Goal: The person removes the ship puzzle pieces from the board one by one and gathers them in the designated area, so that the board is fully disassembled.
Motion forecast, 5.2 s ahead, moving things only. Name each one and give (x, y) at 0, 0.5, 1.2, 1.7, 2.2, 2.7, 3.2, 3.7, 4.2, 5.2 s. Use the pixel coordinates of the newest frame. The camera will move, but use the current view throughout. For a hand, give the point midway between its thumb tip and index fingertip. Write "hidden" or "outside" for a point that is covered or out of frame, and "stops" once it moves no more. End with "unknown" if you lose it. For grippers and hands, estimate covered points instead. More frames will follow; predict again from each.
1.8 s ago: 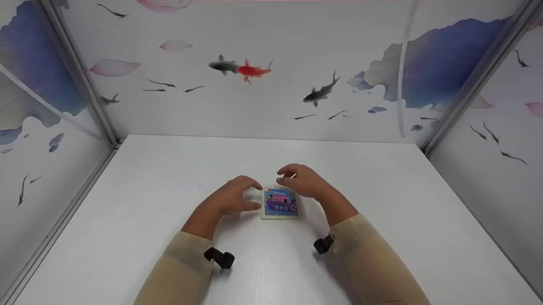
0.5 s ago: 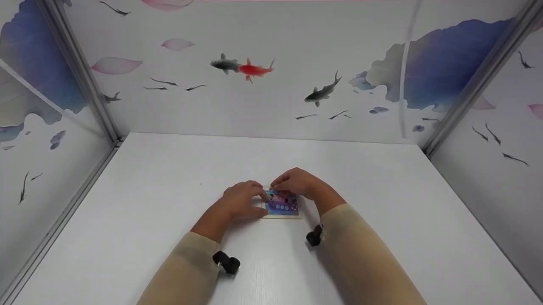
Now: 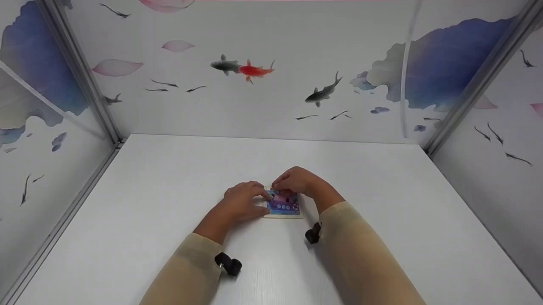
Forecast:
light blue multicolored corner puzzle piece: (271, 193) (272, 192) (271, 191) (274, 188) (287, 186) (314, 182) (318, 187) stops
right hand: (278, 188) (279, 188) (280, 187) (281, 183) (293, 181) (319, 178) (325, 181) (329, 183) (330, 183) (320, 177)

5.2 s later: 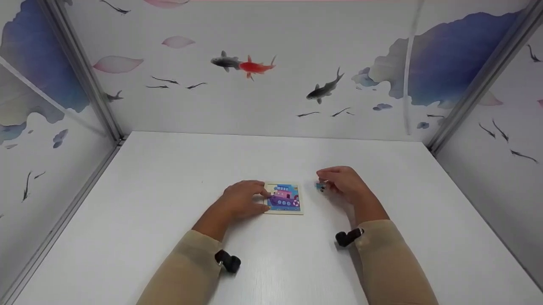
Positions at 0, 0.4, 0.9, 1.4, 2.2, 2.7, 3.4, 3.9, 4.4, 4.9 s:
blue puzzle piece with cabin windows: (283, 188) (283, 188) (283, 188) (283, 188) (281, 190) (281, 188) (281, 188) (282, 186) (283, 183) (295, 173)
right hand: (321, 175) (302, 177) (285, 176) (283, 182) (281, 191) (281, 192) (285, 187) (286, 187) (287, 182) (301, 174)

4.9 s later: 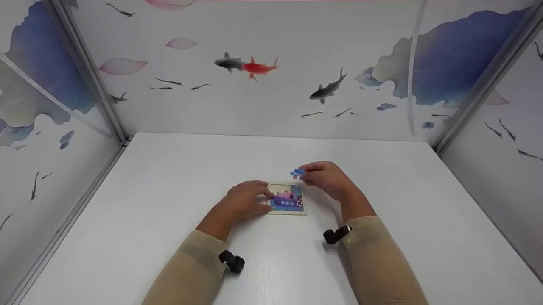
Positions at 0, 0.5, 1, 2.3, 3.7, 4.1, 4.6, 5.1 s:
blue puzzle piece with cabin windows: (298, 174) (329, 174) (345, 183) (344, 186) hidden hidden (347, 186) (347, 186)
right hand: (304, 174) (337, 174) (353, 181) (355, 183) (336, 180) (312, 180) (298, 181) (297, 191)

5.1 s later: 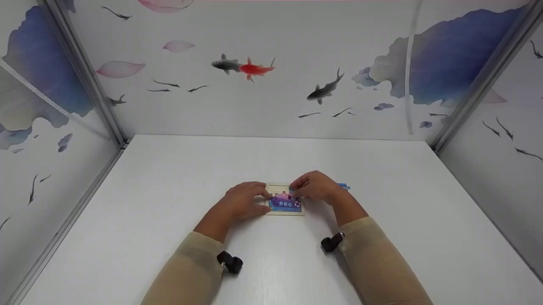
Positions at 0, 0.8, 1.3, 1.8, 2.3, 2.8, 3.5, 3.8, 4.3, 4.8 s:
sky blue corner puzzle piece: (294, 191) (294, 193) (294, 193) (295, 192) (294, 190) (294, 190) (301, 184) (318, 181) (348, 182) (362, 189)
right hand: (296, 191) (296, 194) (296, 195) (296, 194) (299, 187) (299, 185) (307, 178) (323, 175) (353, 177) (367, 183)

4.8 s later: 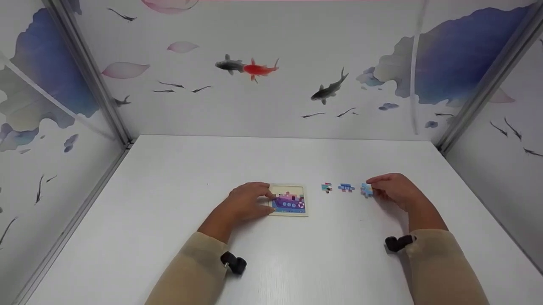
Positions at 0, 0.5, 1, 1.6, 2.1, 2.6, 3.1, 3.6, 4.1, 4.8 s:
right hand: (372, 184) (373, 184) (373, 182) (361, 178) (328, 181) (295, 183) (285, 181) (286, 191) stops

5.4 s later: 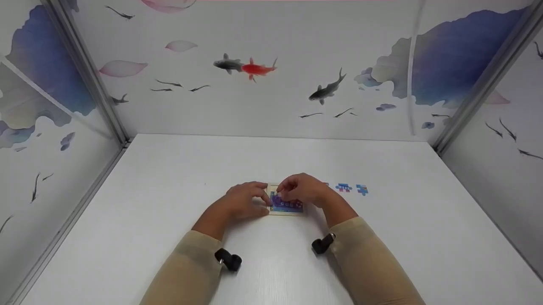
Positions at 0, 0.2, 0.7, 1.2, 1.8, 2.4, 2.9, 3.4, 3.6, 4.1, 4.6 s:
purple and pink ship bow puzzle piece: (277, 198) (276, 198) (276, 196) (279, 195) (298, 193) (329, 198) stops
right hand: (284, 194) (284, 195) (284, 193) (286, 190) (305, 189) (337, 198) (337, 198) (340, 197) (339, 195) (323, 190) (295, 182)

